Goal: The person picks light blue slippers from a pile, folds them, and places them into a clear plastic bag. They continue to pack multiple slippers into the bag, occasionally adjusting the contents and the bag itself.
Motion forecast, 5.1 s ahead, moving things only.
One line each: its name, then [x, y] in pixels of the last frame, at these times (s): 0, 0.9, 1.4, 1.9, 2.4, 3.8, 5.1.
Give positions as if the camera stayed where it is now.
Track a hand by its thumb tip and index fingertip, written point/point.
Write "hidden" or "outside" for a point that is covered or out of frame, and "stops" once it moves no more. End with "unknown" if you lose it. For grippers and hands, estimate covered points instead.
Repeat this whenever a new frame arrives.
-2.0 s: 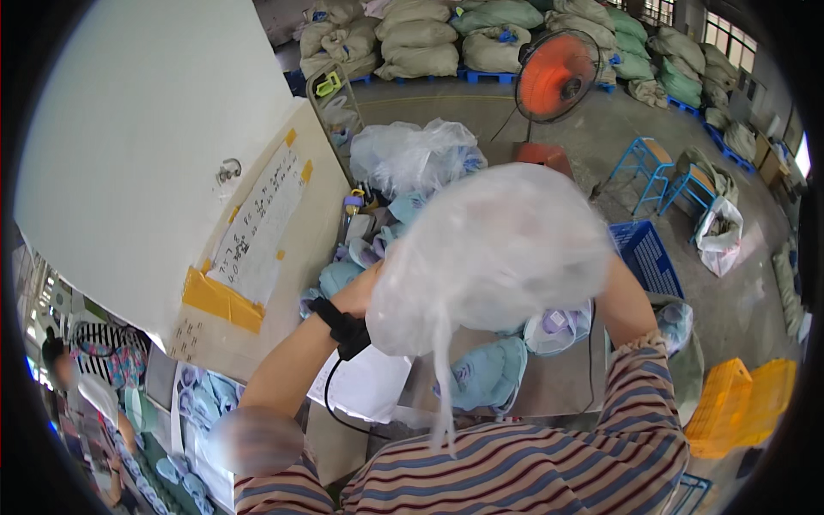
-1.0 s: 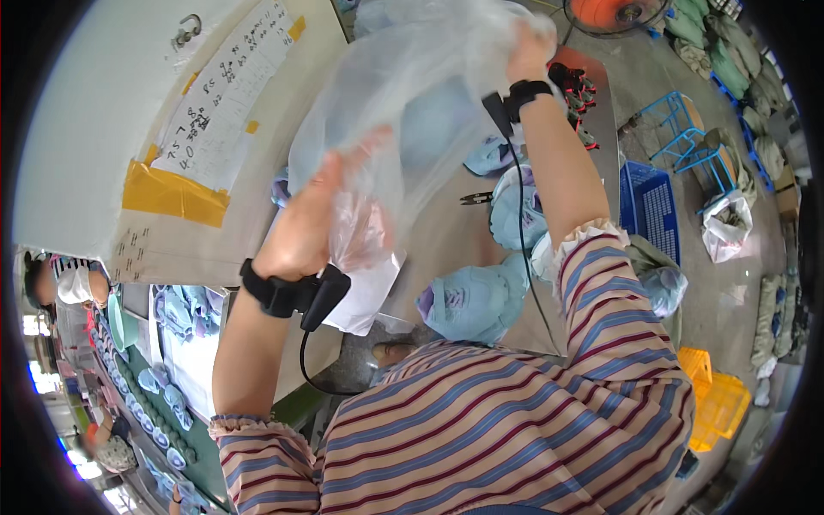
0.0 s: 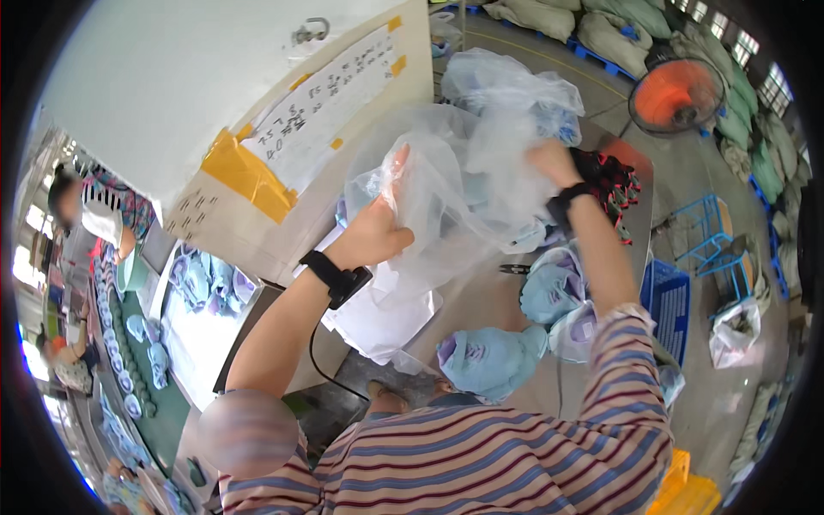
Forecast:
empty clear plastic bag: [451, 193] [422, 174] [449, 175] [449, 175] [449, 175] [449, 175] hidden
stack of light blue shoe uppers: [489, 360] [489, 360] [495, 350] [491, 303] [490, 304] [490, 304] hidden
smaller clear bag of shoe uppers: hidden hidden hidden [602, 365] [602, 365] [627, 357] [165, 460]
larger clear bag of shoe uppers: [661, 385] [661, 385] [661, 385] [661, 385] [661, 385] [672, 393] [305, 391]
left hand: [400, 235]/[397, 151] [347, 190]/[340, 145] [483, 397]/[500, 395] [472, 329]/[469, 332] [563, 382]/[565, 388] [628, 361]/[626, 359] unknown
right hand: [531, 152]/[535, 159] [464, 158]/[467, 140] [580, 383]/[589, 359] [492, 465]/[499, 456] [554, 456]/[557, 453] [681, 411]/[684, 413] unknown

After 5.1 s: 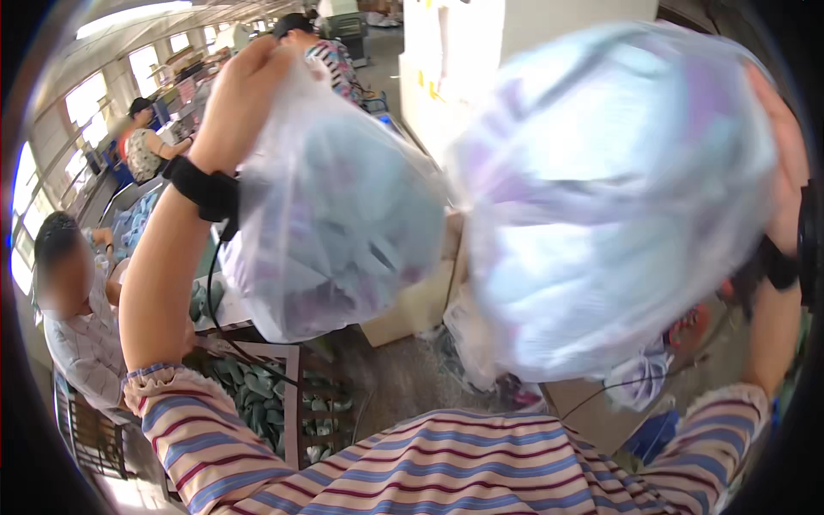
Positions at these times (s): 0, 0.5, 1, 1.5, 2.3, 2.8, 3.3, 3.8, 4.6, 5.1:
smaller clear bag of shoe uppers: [335, 219] [200, 249] [251, 247] [263, 233] [267, 211] [241, 267] [234, 265] [246, 254] [235, 235] [238, 231]
larger clear bag of shoe uppers: [612, 200] [311, 111] [327, 164] [331, 206] stops
left hand: [273, 64]/[281, 74] [139, 154]/[141, 163] [206, 191]/[204, 200] [279, 153]/[279, 149] [228, 224]/[222, 225] [248, 247]/[238, 240] [236, 251]/[223, 233] [223, 237]/[219, 239] [217, 245]/[211, 234] [229, 278]/[223, 279]
right hand: [711, 48]/[683, 28] outside [348, 87]/[345, 81] [268, 201]/[257, 198] [280, 159]/[279, 159] [234, 126]/[229, 126] [241, 239]/[240, 243] [214, 167]/[216, 170] [243, 196]/[230, 193] [287, 228]/[286, 227]

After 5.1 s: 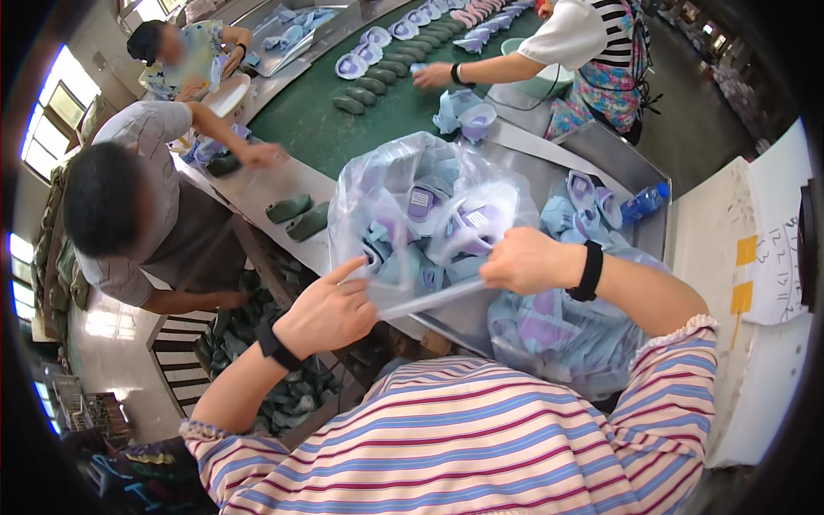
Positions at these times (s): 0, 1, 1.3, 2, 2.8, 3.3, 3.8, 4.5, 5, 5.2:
smaller clear bag of shoe uppers: [431, 225] [412, 208] [416, 223] [416, 223] [416, 223] [416, 223] [416, 223] [419, 209] stops
light blue and purple shoe upper: [421, 203] [421, 203] [419, 214] [392, 170] [378, 115] [410, 83] [413, 82] stops
light blue and purple shoe upper: [479, 221] [479, 221] [472, 210] [489, 183] [431, 189] [458, 152] [404, 82] [304, 88] stops
light blue and purple shoe upper: hidden hidden hidden hidden hidden hidden hidden [379, 186] [363, 158] [375, 186]
left hand: [369, 314]/[358, 313] [351, 201]/[346, 175] [404, 236]/[405, 215] [370, 186]/[375, 170] [347, 126]/[349, 105] [402, 78]/[396, 64] [398, 86]/[396, 81] [360, 211]/[361, 162] [362, 196]/[351, 184] [353, 230]/[343, 184]
right hand: [499, 286]/[499, 278] [512, 264]/[495, 241] [503, 218]/[498, 197] [500, 146]/[492, 145] [468, 202]/[464, 175] [483, 150]/[483, 124] [465, 83]/[470, 59] [459, 131]/[456, 106] [357, 173]/[380, 152] [386, 183]/[391, 166]

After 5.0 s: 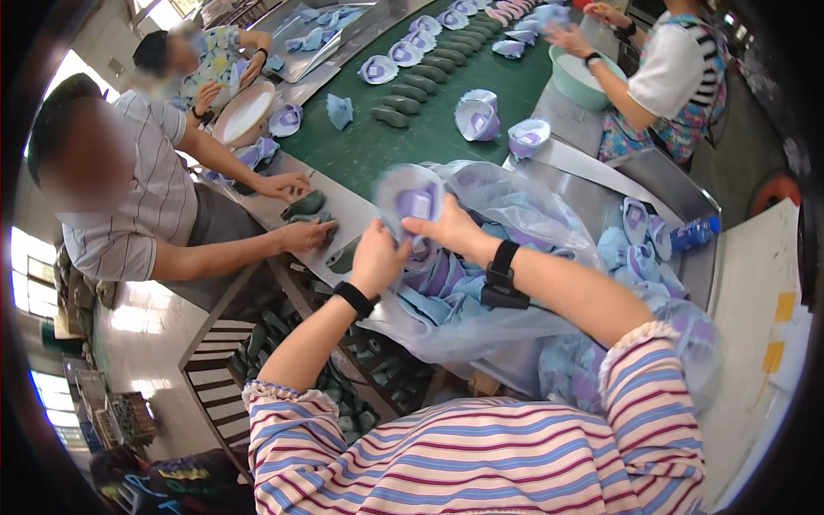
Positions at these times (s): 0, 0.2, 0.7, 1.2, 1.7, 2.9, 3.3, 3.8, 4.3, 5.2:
smaller clear bag of shoe uppers: [483, 264] [483, 264] [451, 275] [449, 263] [457, 272] [464, 265] [464, 265] [464, 265] [467, 269] [472, 286]
light blue and purple shoe upper: [409, 200] [426, 228] [460, 200] [458, 139] [457, 130] stops
light blue and purple shoe upper: hidden hidden [377, 241] [377, 241] [433, 223] [527, 130] [487, 153] stops
light blue and purple shoe upper: hidden hidden hidden hidden hidden [353, 181] [366, 165] [337, 101] stops
left hand: [410, 245]/[396, 229] [401, 282]/[389, 231] [361, 262]/[375, 242] [362, 279]/[367, 266] [355, 277]/[359, 260] [330, 208]/[335, 179] [359, 161]/[359, 157] [437, 189]/[446, 168] [379, 296]/[383, 278] [377, 367]/[384, 336]
right hand: [407, 226]/[429, 193] [436, 226]/[439, 203] [459, 200]/[438, 205] [416, 216]/[417, 231] [454, 223]/[449, 214] [540, 143]/[518, 145] [527, 170]/[521, 167] [482, 279]/[469, 267] [492, 325]/[468, 301] [506, 359]/[491, 346]

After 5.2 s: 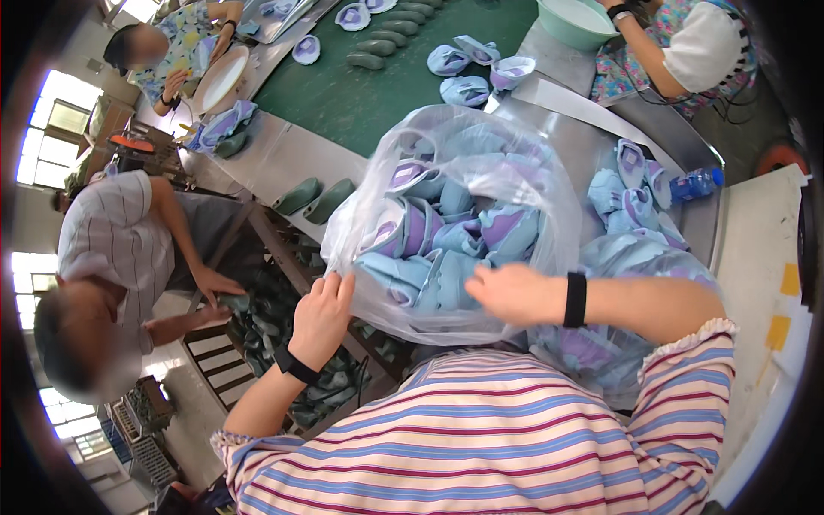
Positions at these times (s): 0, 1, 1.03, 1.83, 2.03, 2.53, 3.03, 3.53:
smaller clear bag of shoe uppers: [451, 225] [447, 240] [443, 242] [451, 267] stops
light blue and purple shoe upper: hidden [432, 104] [436, 98] [386, 176] [401, 171] [396, 160] [354, 109] [337, 87]
light blue and purple shoe upper: [431, 277] [456, 197] [468, 195] [501, 242] [482, 212] [487, 176] [391, 152] [434, 163]
left hand: [353, 314]/[358, 280] [400, 319]/[395, 296] [406, 309]/[396, 278] [356, 229]/[391, 181] [370, 201]/[415, 175] [407, 209]/[406, 180] [303, 171]/[368, 125] [336, 100]/[353, 89]
right hand: [488, 305]/[472, 290] [491, 198]/[477, 175] [503, 187]/[488, 165] [523, 208]/[491, 167] [489, 174]/[475, 143] [537, 128]/[519, 84] [439, 202]/[412, 192] [476, 186]/[482, 183]

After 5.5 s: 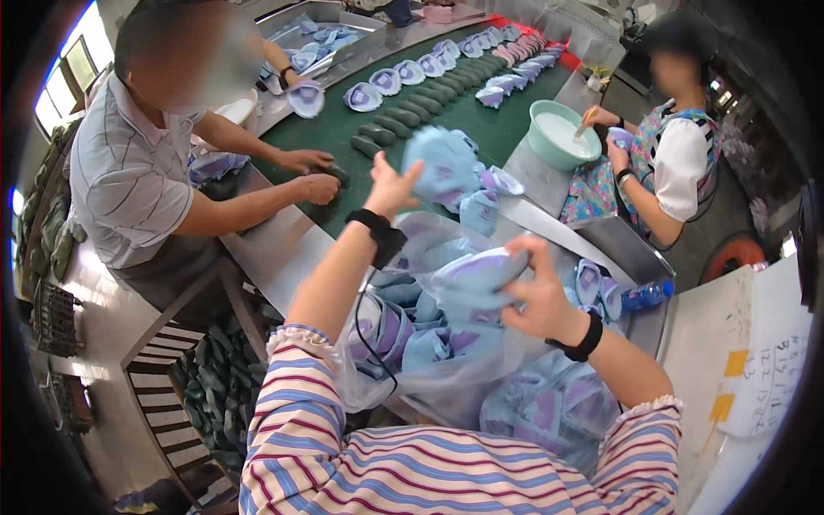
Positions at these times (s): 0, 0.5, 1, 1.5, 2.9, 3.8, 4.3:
light blue and purple shoe upper: [442, 165] [467, 179] [467, 179] [467, 179] [467, 179] [467, 179] hidden
light blue and purple shoe upper: [479, 277] [383, 146] [319, 148] stops
light blue and purple shoe upper: [380, 332] [380, 332] [380, 332] [374, 323] [384, 298] [399, 238] [418, 198]
light blue and purple shoe upper: hidden hidden hidden [433, 343] [474, 383] [493, 280] [481, 182]
left hand: [421, 163]/[383, 154] [374, 140]/[364, 140] [370, 182]/[376, 176] [412, 356]/[405, 308] [378, 364]/[336, 292] [387, 232]/[388, 231] [400, 175]/[383, 167]
right hand: [509, 306]/[504, 289] [519, 249]/[523, 213] [482, 309]/[469, 295] [448, 372]/[435, 361] [495, 394]/[483, 312] [526, 279]/[493, 230] [519, 166]/[514, 172]

